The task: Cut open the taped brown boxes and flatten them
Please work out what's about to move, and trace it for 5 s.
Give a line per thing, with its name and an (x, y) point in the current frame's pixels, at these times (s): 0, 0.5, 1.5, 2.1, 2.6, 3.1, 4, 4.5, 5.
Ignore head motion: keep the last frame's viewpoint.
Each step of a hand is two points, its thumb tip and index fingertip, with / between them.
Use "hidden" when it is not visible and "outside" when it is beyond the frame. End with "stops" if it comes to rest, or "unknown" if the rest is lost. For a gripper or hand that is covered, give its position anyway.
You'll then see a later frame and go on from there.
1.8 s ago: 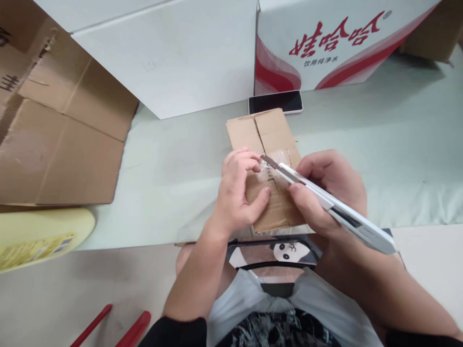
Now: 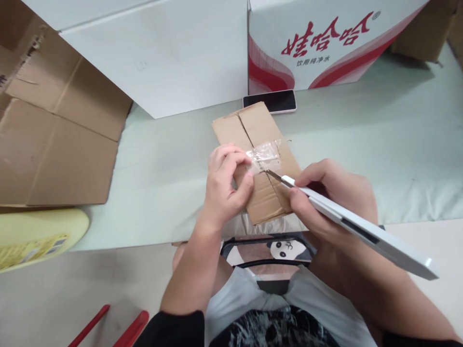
white utility knife: (352, 224) (363, 232) (372, 237) (364, 237) (375, 258) (392, 215) (332, 222) (338, 225) (341, 228)
left hand: (254, 172)/(251, 167) (254, 173)/(253, 166) (252, 171)/(252, 166) (251, 171)/(252, 167) (249, 172)/(252, 168) (250, 171)/(252, 168) (253, 173)/(250, 176) stops
right hand: (292, 190)/(299, 195) (296, 201)/(307, 211) (302, 206)/(320, 218) (301, 209)/(320, 219) (306, 213)/(337, 233) (346, 203)/(368, 221) (289, 191)/(297, 199) (291, 192)/(301, 201) (292, 194)/(301, 201)

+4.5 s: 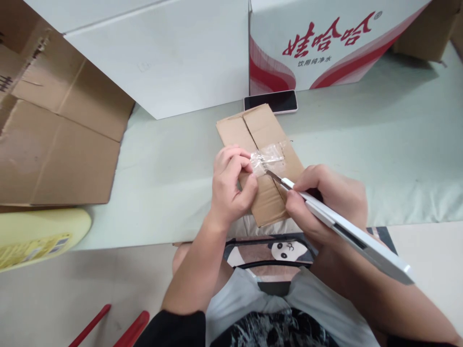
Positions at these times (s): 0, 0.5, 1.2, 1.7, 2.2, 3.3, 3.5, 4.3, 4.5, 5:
white utility knife: (340, 227) (343, 229) (341, 229) (344, 231) (344, 232) (340, 237) stops
right hand: (293, 193)/(302, 202) (293, 194)/(302, 202) (293, 195)/(303, 202) (294, 198)/(306, 203) (294, 197)/(305, 202) (291, 201)/(303, 208) stops

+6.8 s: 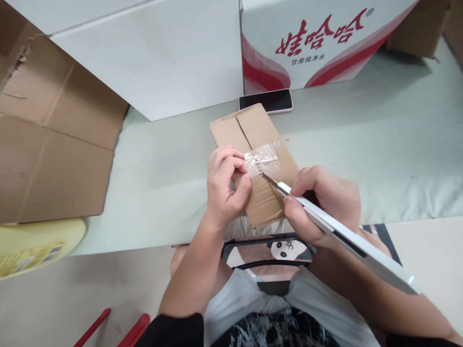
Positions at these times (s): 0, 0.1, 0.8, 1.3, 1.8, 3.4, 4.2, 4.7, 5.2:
small taped brown cardboard box: (258, 164) (258, 164) (258, 163) (248, 162) (212, 156) (251, 152) (252, 156) stops
white utility knife: (341, 234) (341, 234) (370, 230) (384, 186) (293, 180) (347, 168) (350, 169) (349, 169) (346, 171)
left hand: (249, 173)/(245, 177) (249, 173)/(245, 177) (247, 173)/(244, 177) (237, 174)/(243, 161) (171, 146)/(186, 156) (205, 169)/(200, 133) (215, 168)/(199, 142) (211, 164)/(199, 144) (211, 155)/(201, 156)
right hand: (287, 200)/(300, 205) (286, 200)/(300, 206) (303, 210)/(321, 218) (356, 152)/(368, 156) (267, 174)/(274, 168) (305, 155)/(317, 154) (306, 157)/(319, 157) (305, 157)/(318, 157) (301, 162)/(315, 161)

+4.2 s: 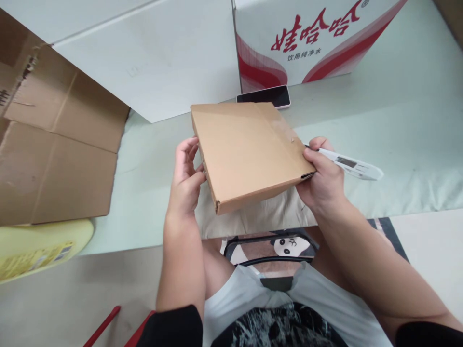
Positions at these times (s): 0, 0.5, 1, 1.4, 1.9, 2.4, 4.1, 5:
small taped brown cardboard box: (250, 154) (250, 154) (247, 154) (253, 147) (250, 164) (252, 157) hidden (250, 166)
white utility knife: (347, 164) (345, 164) (342, 166) (343, 165) (351, 166) (356, 172) (380, 145) hidden
left hand: (213, 167)/(197, 142) (209, 163)/(197, 144) (209, 154)/(200, 156) (208, 162)/(210, 141) (186, 151)/(189, 134) (196, 150)/(199, 134) unknown
right hand: (302, 153)/(316, 152) (301, 154)/(315, 153) (298, 158)/(312, 157) (299, 156)/(313, 158) (300, 161)/(312, 158) (309, 159)/(324, 162) (350, 123)/(335, 126) unknown

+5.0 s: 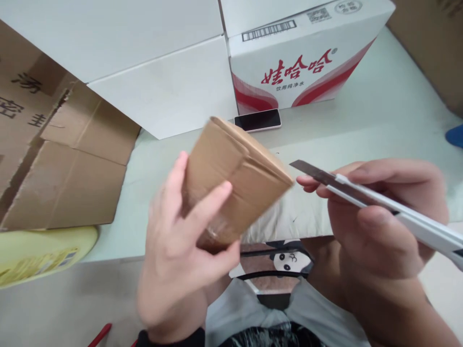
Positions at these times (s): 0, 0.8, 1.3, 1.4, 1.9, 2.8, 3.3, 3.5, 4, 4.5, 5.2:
small taped brown cardboard box: (233, 183) (235, 172) (247, 168) (247, 168) (247, 167) (251, 166) (253, 166) (251, 168) (252, 167) (250, 168) (245, 169)
white utility knife: (383, 209) (316, 230) (335, 224) (334, 223) (330, 228) (333, 227) (329, 227) (331, 227) (336, 234) (343, 232) (361, 236)
left hand: (233, 229)/(229, 178) (251, 216)/(226, 160) (253, 217)/(240, 166) (252, 217)/(240, 167) (251, 218)/(247, 172) (256, 217)/(249, 174) (252, 216)/(254, 183) (252, 215)/(255, 185) (247, 208)/(253, 191) (244, 204)/(252, 190) (241, 203)/(247, 189)
right hand: (361, 210)/(357, 181) (279, 213)/(272, 185) (291, 208)/(281, 181) (289, 207)/(279, 181) (279, 206)/(271, 186) (287, 210)/(279, 200) (286, 209)/(280, 199) (286, 209)/(279, 199) (288, 211)/(283, 206) (293, 211)/(285, 209) (293, 216)/(287, 222)

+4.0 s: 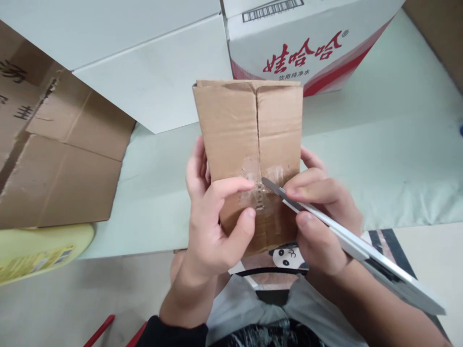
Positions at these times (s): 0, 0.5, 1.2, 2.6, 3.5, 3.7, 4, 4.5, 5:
white utility knife: (351, 244) (358, 240) (381, 245) (356, 236) (344, 234) (344, 235) (347, 235) (346, 229) (346, 228)
left hand: (247, 209)/(253, 191) (243, 205)/(252, 190) (240, 203)/(247, 188) (239, 202)/(244, 187) (238, 202)/(244, 189) (236, 202)/(243, 190) (236, 204)/(245, 190) (241, 209)/(244, 192) (240, 201)/(247, 189)
right hand: (293, 214)/(288, 209) (299, 214)/(290, 211) (298, 219)/(292, 226) (317, 209)/(291, 208) (298, 207)/(288, 210) (297, 208)/(288, 211) (299, 208)/(290, 210) (300, 206)/(291, 208) (300, 206)/(297, 207)

